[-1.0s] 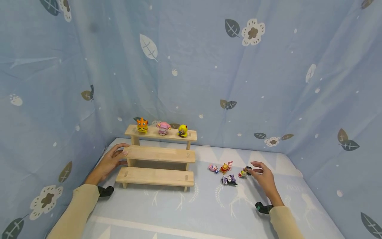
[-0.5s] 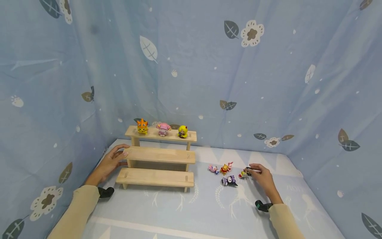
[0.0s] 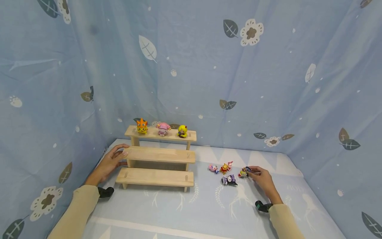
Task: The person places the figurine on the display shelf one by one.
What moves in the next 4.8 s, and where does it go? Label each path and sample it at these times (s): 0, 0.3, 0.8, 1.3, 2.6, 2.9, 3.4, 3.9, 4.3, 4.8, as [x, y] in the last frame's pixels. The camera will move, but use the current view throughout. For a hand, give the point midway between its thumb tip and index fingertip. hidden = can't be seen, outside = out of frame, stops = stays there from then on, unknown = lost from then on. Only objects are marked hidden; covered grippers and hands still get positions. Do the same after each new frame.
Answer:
small blue-purple figurine: [248, 169] [248, 170] [250, 169] [252, 169] [255, 165] [255, 160] [245, 157] [235, 155] [226, 153] [216, 153]
right hand: [247, 171] [247, 173] [248, 168] [249, 170] [255, 165] [254, 160] [245, 156] [234, 155] [226, 155] [216, 154]

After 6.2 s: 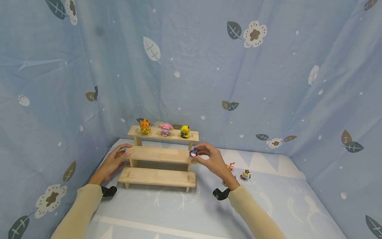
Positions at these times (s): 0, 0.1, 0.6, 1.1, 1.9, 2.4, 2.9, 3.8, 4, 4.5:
small blue-purple figurine: [193, 153] [192, 153] [182, 152] [169, 152] [151, 151] [145, 152] [141, 151] stops
right hand: [193, 153] [191, 153] [181, 152] [167, 152] [149, 152] [142, 152] [138, 152] [137, 152] [137, 152] [146, 150]

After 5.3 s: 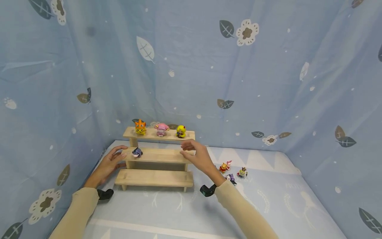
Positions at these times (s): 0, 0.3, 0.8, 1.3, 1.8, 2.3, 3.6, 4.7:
purple figurine with black pointed ears: [231, 179] [231, 179] [231, 179] [231, 179] [228, 179] [229, 179] [225, 179] [224, 174]
right hand: [179, 148] [189, 153] [210, 162] [225, 171] [227, 176] [227, 179] [224, 175] [223, 175]

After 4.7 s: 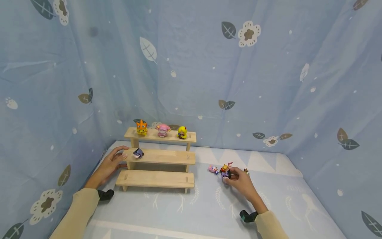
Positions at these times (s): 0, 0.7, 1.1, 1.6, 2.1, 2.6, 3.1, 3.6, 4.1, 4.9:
purple figurine with black pointed ears: [226, 175] [226, 166] [223, 162] [219, 159] [215, 158] [209, 155] [200, 154] [189, 153] [179, 153] [166, 152]
right hand: [224, 176] [224, 166] [221, 163] [217, 161] [213, 159] [207, 156] [197, 154] [187, 155] [177, 154] [163, 153]

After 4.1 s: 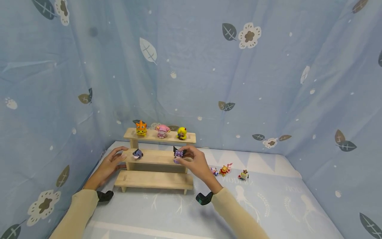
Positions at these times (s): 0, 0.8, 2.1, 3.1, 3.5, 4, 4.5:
purple figurine with black pointed ears: [178, 154] [166, 153] [159, 152] stops
right hand: [176, 155] [162, 154] [156, 153] [192, 152] [210, 157] [233, 165] [248, 171]

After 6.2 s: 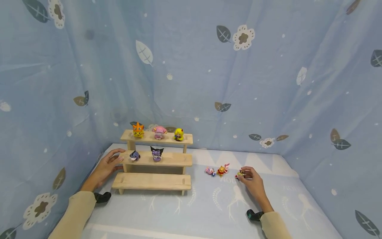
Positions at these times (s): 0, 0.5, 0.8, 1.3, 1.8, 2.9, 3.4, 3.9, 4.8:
pale yellow figurine with brown hat: [241, 175] [241, 173] [239, 171] [233, 166] [224, 163] [208, 158] [201, 157] [192, 157] [183, 156]
right hand: [239, 173] [239, 171] [238, 168] [231, 164] [223, 161] [207, 158] [200, 156] [191, 156] [181, 155]

